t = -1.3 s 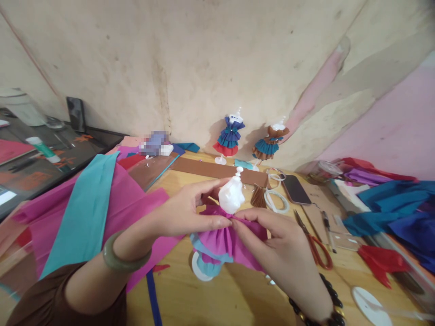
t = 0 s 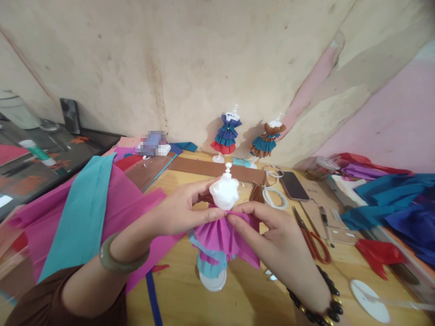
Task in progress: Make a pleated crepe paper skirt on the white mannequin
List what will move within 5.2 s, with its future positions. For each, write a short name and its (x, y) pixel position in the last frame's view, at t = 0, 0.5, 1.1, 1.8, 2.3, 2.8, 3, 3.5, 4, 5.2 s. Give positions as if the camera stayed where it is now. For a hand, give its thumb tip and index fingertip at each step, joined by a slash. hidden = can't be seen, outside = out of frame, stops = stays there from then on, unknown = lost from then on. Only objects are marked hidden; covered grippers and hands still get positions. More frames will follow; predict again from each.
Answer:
left hand: (228, 214)/(234, 199) (224, 202)/(224, 194) (224, 213)/(223, 188) (222, 212)/(229, 188) (223, 213)/(231, 188) stops
right hand: (233, 217)/(228, 223) (232, 215)/(228, 208) (231, 218)/(224, 221) (232, 220)/(225, 225) (230, 222)/(225, 230) (231, 223)/(226, 226) (230, 227)/(227, 226) (233, 224)/(228, 231) (230, 221)/(228, 227) (231, 221)/(224, 225)

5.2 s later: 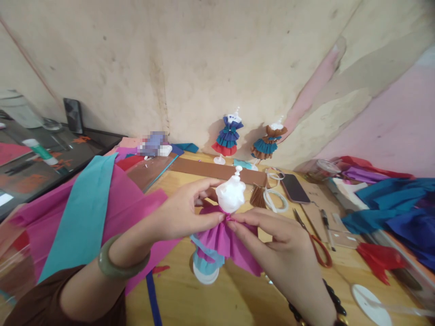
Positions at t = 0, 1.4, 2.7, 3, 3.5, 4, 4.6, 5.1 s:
white mini mannequin with ruffled skirt: (222, 223) (221, 222) (219, 221) (218, 220) (218, 222) (219, 224) (217, 215) (216, 209)
pleated pink crepe paper strip: (227, 239) (226, 238) (222, 236) (221, 235) (225, 235) (224, 234) (222, 225) (222, 223)
left hand: (226, 217)/(232, 189) (228, 220)/(233, 191) (226, 214)/(230, 188) (225, 212)/(229, 190) (225, 212)/(235, 198) (230, 213)/(237, 199) (225, 200)/(229, 178) (226, 202)/(227, 175)
right hand: (233, 223)/(226, 227) (237, 220)/(227, 223) (230, 217)/(224, 221) (229, 217)/(227, 219) (233, 213)/(230, 216) (231, 209)/(230, 216) (230, 206)/(227, 209) (229, 206)/(229, 209)

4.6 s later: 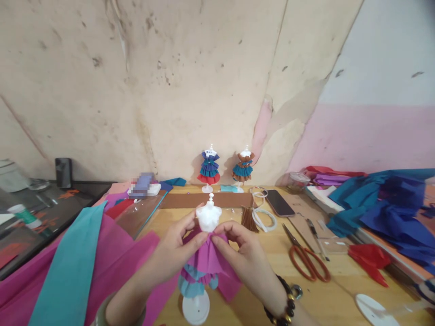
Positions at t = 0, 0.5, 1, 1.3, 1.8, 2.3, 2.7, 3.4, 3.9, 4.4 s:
white mini mannequin with ruffled skirt: (205, 248) (203, 243) (203, 239) (203, 240) (203, 241) (204, 241) (205, 242) (203, 239) (202, 245) (201, 241)
left hand: (208, 232)/(211, 210) (210, 234)/(209, 207) (210, 234)/(214, 217) (209, 234)/(214, 218) (207, 235)/(213, 225) (208, 237)/(215, 223) (212, 240)/(215, 223) (209, 229)/(214, 216) (208, 238)/(208, 228) (204, 235)/(211, 217)
right hand: (215, 237)/(214, 240) (214, 236)/(215, 240) (213, 236)/(213, 240) (213, 239)/(208, 245) (213, 241)/(208, 245) (215, 238)/(212, 244) (217, 237)/(214, 243) (217, 235)/(216, 238) (215, 236)/(212, 238) (213, 241)/(212, 251)

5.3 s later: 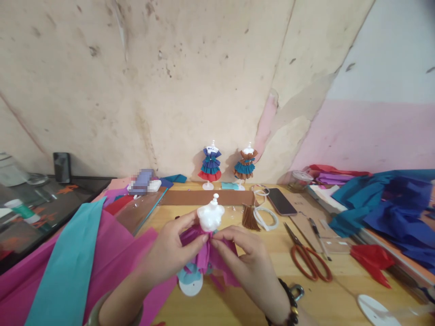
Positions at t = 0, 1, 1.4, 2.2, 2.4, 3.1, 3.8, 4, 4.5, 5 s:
left hand: (207, 234)/(216, 215) (208, 236)/(217, 213) (213, 238)/(218, 213) (210, 225)/(212, 212) (209, 226)/(214, 216) (211, 233)/(218, 218) (212, 236)/(218, 218) (212, 236)/(219, 218) (214, 237)/(221, 218) (214, 241)/(224, 220)
right hand: (215, 241)/(210, 248) (217, 238)/(215, 244) (218, 236)/(220, 240) (218, 232)/(218, 232) (216, 237)/(215, 234) (216, 236)/(220, 245) (217, 239)/(217, 245) (217, 241)/(217, 246) (216, 240)/(222, 247) (218, 238)/(227, 246)

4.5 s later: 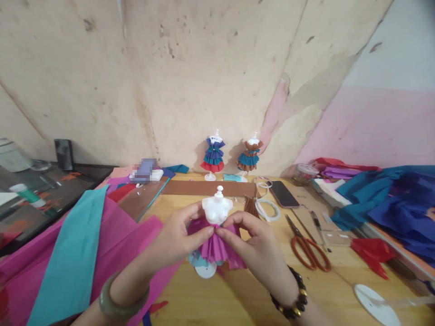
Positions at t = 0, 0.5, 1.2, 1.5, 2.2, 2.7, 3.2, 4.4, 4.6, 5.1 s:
pleated pink crepe paper strip: (217, 247) (217, 247) (213, 241) (213, 239) (214, 239) (215, 238) (216, 243) (218, 249) (219, 249) (218, 252)
left hand: (217, 226)/(224, 207) (216, 229)/(227, 209) (213, 218)/(216, 212) (210, 215)/(212, 208) (213, 219)/(212, 222) (213, 219)/(215, 207) (213, 223)/(215, 206) (216, 226)/(222, 210) (217, 225)/(224, 213) (223, 231)/(224, 215)
right hand: (218, 228)/(225, 236) (220, 226)/(230, 234) (222, 226)/(222, 222) (221, 224)/(215, 224) (219, 227)/(215, 228) (223, 224)/(220, 233) (225, 222)/(223, 230) (220, 227)/(223, 231) (220, 226)/(225, 232) (220, 228)/(229, 230)

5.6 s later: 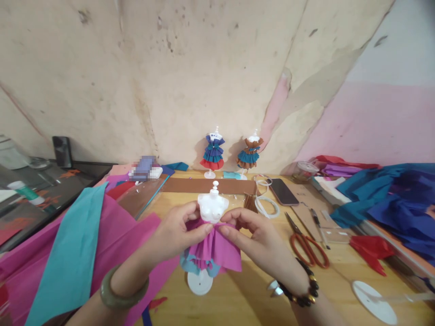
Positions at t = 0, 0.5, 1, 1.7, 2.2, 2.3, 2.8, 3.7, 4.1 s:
left hand: (213, 225)/(217, 216) (211, 227)/(215, 223) (210, 227)/(220, 211) (214, 227)/(222, 206) (217, 227)/(218, 217) (214, 226)/(216, 218) (214, 231)/(216, 220) (214, 228)/(220, 214) (213, 226)/(220, 208)
right hand: (220, 228)/(220, 229) (219, 230)/(218, 236) (219, 232)/(215, 236) (219, 227)/(220, 233) (218, 230)/(218, 233) stops

